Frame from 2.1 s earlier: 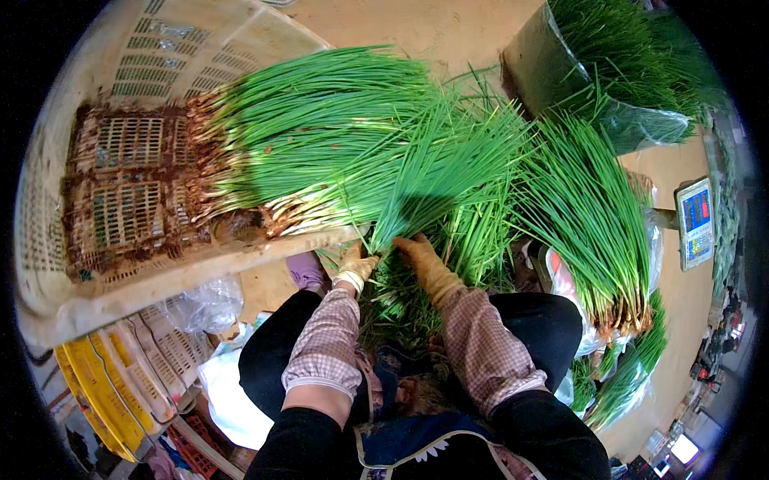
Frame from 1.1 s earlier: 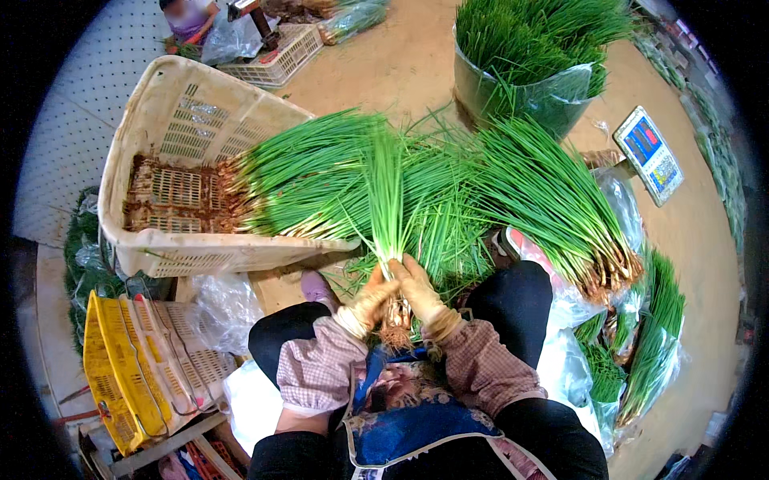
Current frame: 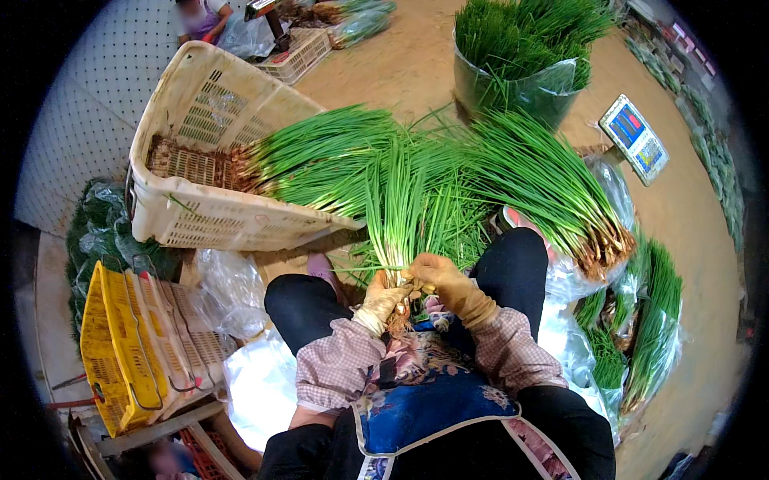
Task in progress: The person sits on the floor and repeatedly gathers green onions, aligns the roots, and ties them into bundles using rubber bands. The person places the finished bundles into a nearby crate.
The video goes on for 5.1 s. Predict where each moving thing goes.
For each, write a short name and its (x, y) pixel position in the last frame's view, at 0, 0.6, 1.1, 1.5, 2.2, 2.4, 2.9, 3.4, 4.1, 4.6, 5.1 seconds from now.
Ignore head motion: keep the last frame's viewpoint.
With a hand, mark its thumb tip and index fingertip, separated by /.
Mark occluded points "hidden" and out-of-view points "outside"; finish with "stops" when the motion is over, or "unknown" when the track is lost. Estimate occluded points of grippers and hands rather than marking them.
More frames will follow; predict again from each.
right hand: (410, 270)/(409, 276) (480, 221)/(477, 222) (412, 236)/(421, 222) (413, 248)/(424, 237) (407, 249)/(413, 248) (407, 249)/(415, 250) (404, 253)/(412, 252) (406, 254)/(412, 255) (438, 214)/(447, 215) (408, 242)/(411, 248) (427, 227)/(430, 227)

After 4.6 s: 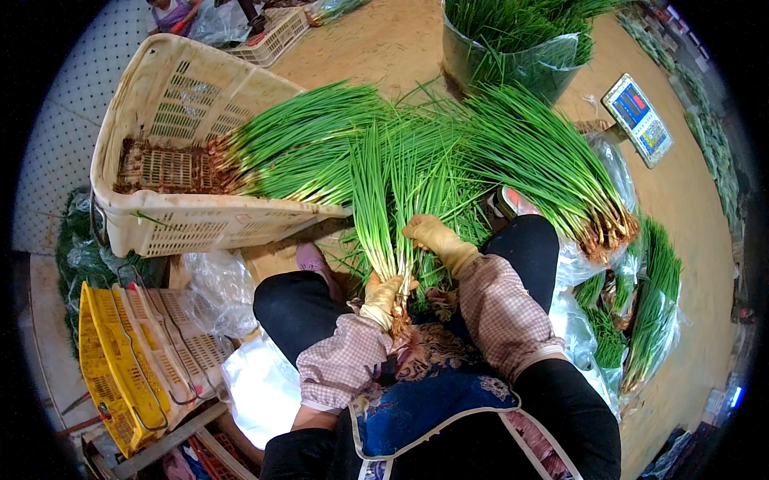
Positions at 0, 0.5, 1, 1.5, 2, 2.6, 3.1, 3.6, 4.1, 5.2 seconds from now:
bunch of green onions: (387, 223) (388, 223) (394, 207) (401, 212) (390, 213) (387, 217) (386, 216) (381, 220) (380, 219) (370, 194)
left hand: (400, 276)/(391, 263) (404, 274)/(402, 265) (408, 285)/(399, 261) (412, 273)/(421, 268) (405, 268)/(421, 269) (392, 257)/(409, 255) (408, 269)/(406, 255) (404, 271)/(403, 254) (398, 263)/(400, 257) (400, 276)/(390, 258)
right hand: (403, 230)/(406, 235) (423, 214)/(426, 213) (383, 258)/(387, 244) (405, 245)/(394, 256) (405, 247)/(395, 257) (405, 249)/(398, 241) (408, 247)/(411, 239) (405, 244)/(414, 220) (406, 244)/(414, 228) (373, 258)/(399, 211)

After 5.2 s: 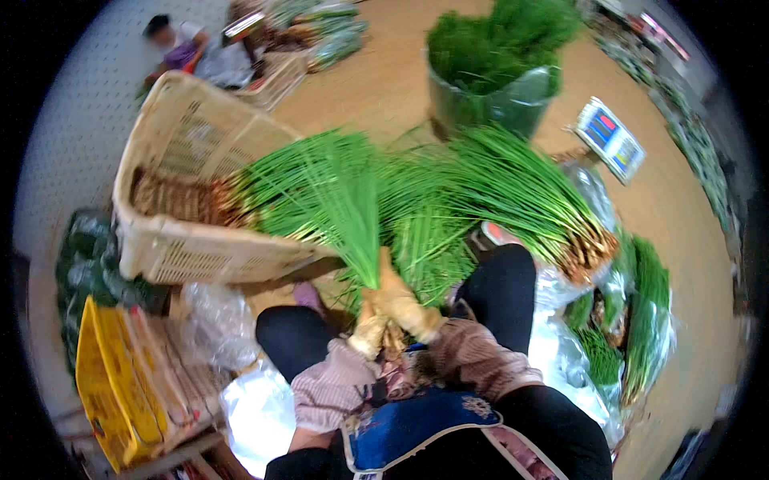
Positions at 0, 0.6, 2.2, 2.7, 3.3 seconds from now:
bunch of green onions: (358, 234) (482, 151) (459, 196) (440, 217) (462, 223)
left hand: (388, 308)/(379, 293) (359, 279)/(363, 274) (313, 178)/(315, 169) (279, 170)/(281, 170) (281, 179)/(289, 180)
right hand: (362, 291)/(384, 248) (513, 197)/(518, 148) (538, 240)/(541, 191) (531, 240)/(517, 203) (538, 241)/(522, 206)

